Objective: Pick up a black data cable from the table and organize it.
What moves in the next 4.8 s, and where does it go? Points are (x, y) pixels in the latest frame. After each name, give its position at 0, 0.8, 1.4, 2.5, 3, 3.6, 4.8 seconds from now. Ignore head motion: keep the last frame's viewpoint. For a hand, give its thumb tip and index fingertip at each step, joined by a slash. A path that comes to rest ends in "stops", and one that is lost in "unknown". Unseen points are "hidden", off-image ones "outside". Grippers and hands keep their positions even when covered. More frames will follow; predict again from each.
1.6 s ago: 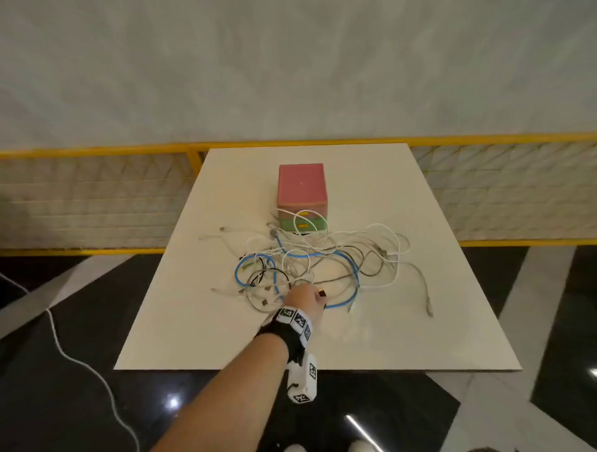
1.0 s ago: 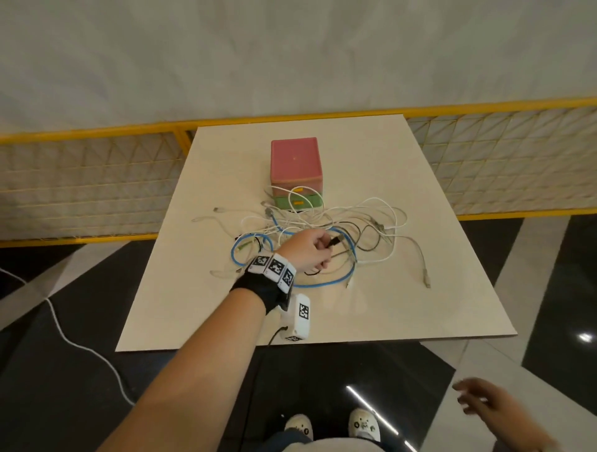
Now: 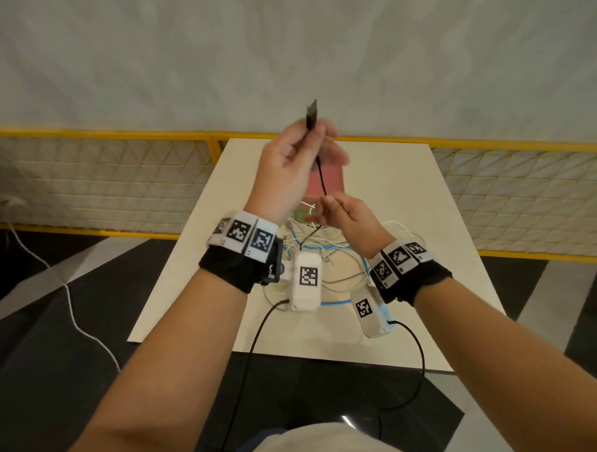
black USB cable: (323, 186) (338, 182) (338, 232) (337, 344) (305, 302) (322, 313) (328, 295)
white USB cable: hidden hidden (357, 283) hidden hidden (366, 287) (363, 253)
left hand: (319, 130)/(336, 139) (303, 138)/(308, 153) (341, 191)/(333, 185) (309, 227)/(325, 230) (288, 208)/(302, 210) (333, 248)/(335, 247) (368, 220)/(375, 230)
right hand: (327, 196)/(318, 211) (350, 199)/(350, 219) (342, 253)/(345, 272) (299, 270)/(296, 290) (320, 365)/(300, 332) (366, 307)/(358, 299) (372, 235)/(339, 249)

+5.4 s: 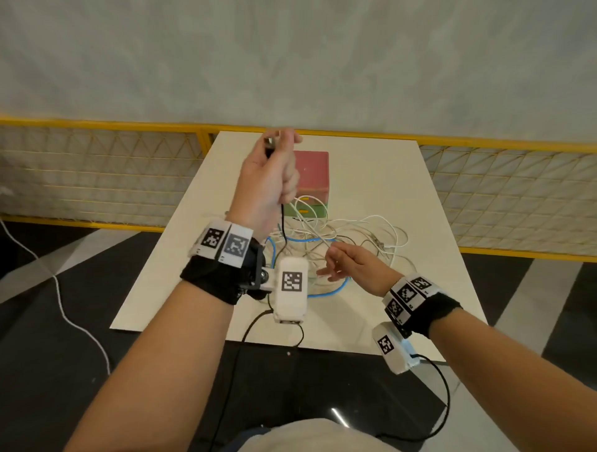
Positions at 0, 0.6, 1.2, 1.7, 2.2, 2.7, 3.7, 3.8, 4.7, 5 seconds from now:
black USB cable: (284, 238) (261, 248) (238, 227) (246, 234) (251, 214) (252, 228) (245, 214) (247, 217) (265, 226) (263, 222)
white USB cable: (308, 224) (316, 183) (281, 149) (296, 150) (287, 148) (291, 140) (286, 156) (296, 152) (337, 142) (248, 210)
left hand: (288, 133)/(300, 145) (295, 166)/(299, 150) (246, 123)/(242, 113) (275, 131)/(279, 111) (271, 112)/(271, 134) (278, 123)/(274, 83) (236, 100)/(240, 108) (253, 116)/(243, 92) (310, 141)/(311, 149) (306, 117)/(301, 139)
right hand: (330, 248)/(332, 267) (310, 176)/(308, 174) (313, 188)/(308, 198) (305, 151)/(300, 160) (296, 172)/(292, 181) (303, 146)/(295, 150) (313, 188)/(312, 199) (313, 180)/(312, 187) (329, 164)/(330, 153) (328, 228)/(330, 233)

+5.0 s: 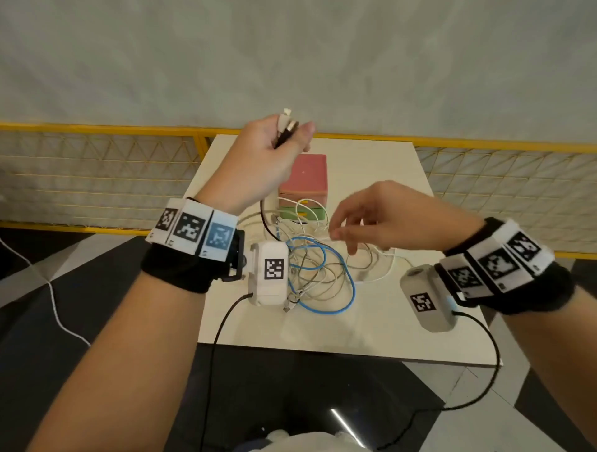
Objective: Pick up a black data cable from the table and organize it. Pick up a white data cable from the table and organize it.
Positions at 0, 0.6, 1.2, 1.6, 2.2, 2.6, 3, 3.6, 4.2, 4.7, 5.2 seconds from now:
black USB cable: (267, 227) (289, 255) (271, 245) (278, 228) (328, 146) (327, 98) (326, 162) (294, 151) (314, 222) (295, 304) (339, 339)
white USB cable: (252, 216) (301, 226) (283, 239) (284, 226) (325, 161) (325, 128) (334, 195) (352, 152) (377, 261) (374, 409) (355, 388)
left hand: (308, 123)/(303, 145) (310, 122)/(297, 171) (289, 107)/(290, 158) (270, 96)/(272, 149) (269, 95)/(268, 135) (258, 121)/(265, 156) (283, 172)/(257, 87) (269, 115)/(253, 162) (317, 197)/(296, 225) (366, 218)/(334, 261) (371, 206)/(379, 191)
right hand: (332, 233)/(333, 238) (301, 240)/(294, 256) (281, 273)/(275, 257) (306, 228)/(300, 233) (349, 230)/(346, 241) (353, 187)/(331, 193) (356, 207)/(357, 229) (365, 253)/(355, 268) (351, 305)/(340, 300) (375, 310)/(373, 311) (341, 258)/(336, 282)

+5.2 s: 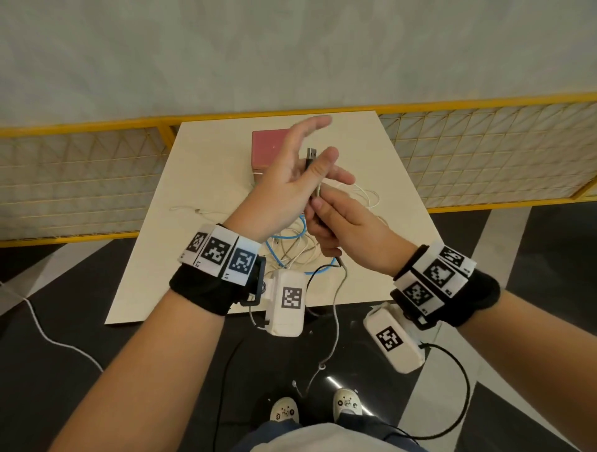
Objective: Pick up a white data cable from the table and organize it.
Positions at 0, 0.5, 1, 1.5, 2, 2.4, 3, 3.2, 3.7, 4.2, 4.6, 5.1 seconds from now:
black USB cable: (319, 267) (304, 271) (249, 280) (204, 279) (236, 204) (214, 243) (225, 267) (222, 269) (256, 210) (261, 202) (262, 188) (252, 203)
white USB cable: (337, 303) (331, 295) (256, 286) (215, 384) (238, 344) (232, 308) (232, 321) (235, 320) (246, 299) (245, 301) (256, 288) (267, 294)
grey braided cable: (341, 225) (341, 225) (341, 225) (341, 225) (272, 232) (248, 167) (280, 149) (286, 146) (275, 157) (279, 158) (269, 171) (292, 156)
left hand: (332, 146)/(338, 134) (302, 157)/(307, 186) (229, 185)/(237, 187) (220, 196)/(229, 210) (252, 196)/(251, 211) (202, 137)/(202, 119) (216, 125)/(225, 146) (212, 142)/(221, 143) (265, 127)/(282, 142) (256, 116)/(273, 116) (220, 67)/(230, 72) (290, 149)/(293, 170)
right hand: (313, 200)/(311, 220) (292, 213)/(293, 235) (308, 290)/(282, 287) (278, 287)/(277, 287) (272, 200)/(268, 203) (289, 185)/(280, 192) (314, 153)/(309, 162) (317, 143)/(313, 146) (285, 177)/(276, 182) (283, 170)/(276, 171) (290, 188)/(291, 206) (292, 151)/(293, 162)

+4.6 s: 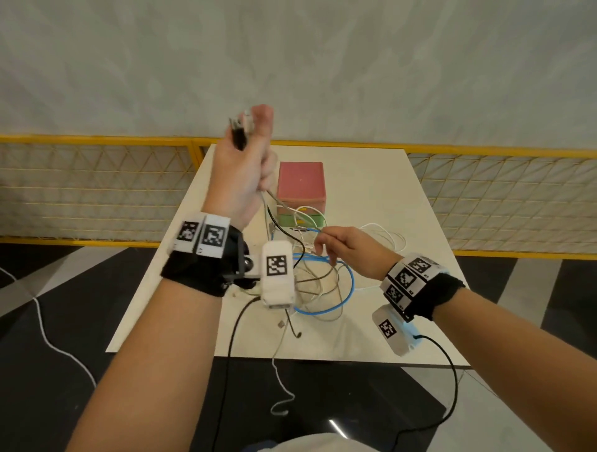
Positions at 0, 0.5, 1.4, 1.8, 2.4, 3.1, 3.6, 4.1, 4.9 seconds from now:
black USB cable: (294, 239) (280, 252) (269, 171) (243, 263) (259, 257) (251, 305) (272, 333) (327, 345) (312, 275)
white USB cable: (276, 354) (286, 359) (259, 361) (260, 361) (260, 375) (276, 398) outside (339, 413) (319, 381)
grey braided cable: (298, 214) (328, 203) (316, 200) (316, 194) (310, 155) (339, 240) (324, 440) (352, 395) (349, 363)
left hand: (266, 113)/(275, 119) (327, 199)/(328, 220) (286, 154)/(294, 149) (252, 147)/(260, 169) (263, 138)/(271, 151) (289, 212)/(297, 216) (312, 214)/(303, 255) (346, 216)/(348, 206) (283, 170)/(290, 212)
right hand: (319, 235)/(318, 254) (328, 200)/(326, 209) (342, 203)/(341, 219) (350, 198)/(345, 215) (329, 169)/(324, 181) (339, 242)/(312, 232) (326, 314)/(320, 297) (322, 265)/(315, 288) (313, 278)/(316, 293)

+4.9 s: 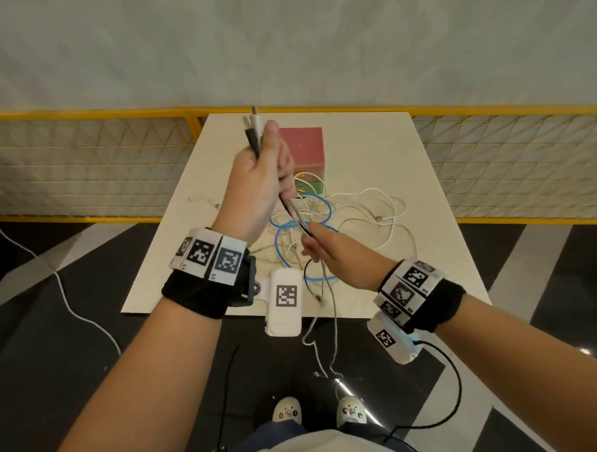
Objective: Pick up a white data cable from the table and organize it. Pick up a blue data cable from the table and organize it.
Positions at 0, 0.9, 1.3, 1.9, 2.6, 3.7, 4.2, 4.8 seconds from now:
black USB cable: (304, 230) (253, 248) (250, 245) (281, 225) (272, 188) (260, 227) (259, 223) (267, 264)
white USB cable: (311, 326) (285, 302) (275, 315) (282, 305) (284, 287) (258, 308) (278, 332) (274, 368)
grey braided cable: (333, 303) (243, 250) (243, 252) (288, 297) (290, 263) hidden (240, 232) (255, 272)
blue data cable: (303, 233) (284, 226) (279, 231) (301, 209) (313, 191) (329, 143) (304, 64) (328, 238)
left hand: (270, 124)/(279, 166) (250, 168)/(265, 192) (248, 173)/(263, 188) (271, 156)/(286, 161) (222, 71)/(243, 87) (297, 139)/(315, 141) (245, 107)/(261, 120) (269, 129)/(285, 201)
right hand: (307, 236)/(311, 250) (291, 225)/(280, 220) (278, 226)/(276, 227) (303, 208)/(299, 202) (321, 201)/(324, 216) (316, 134)/(311, 139) (341, 79)/(323, 82) (338, 254)/(322, 227)

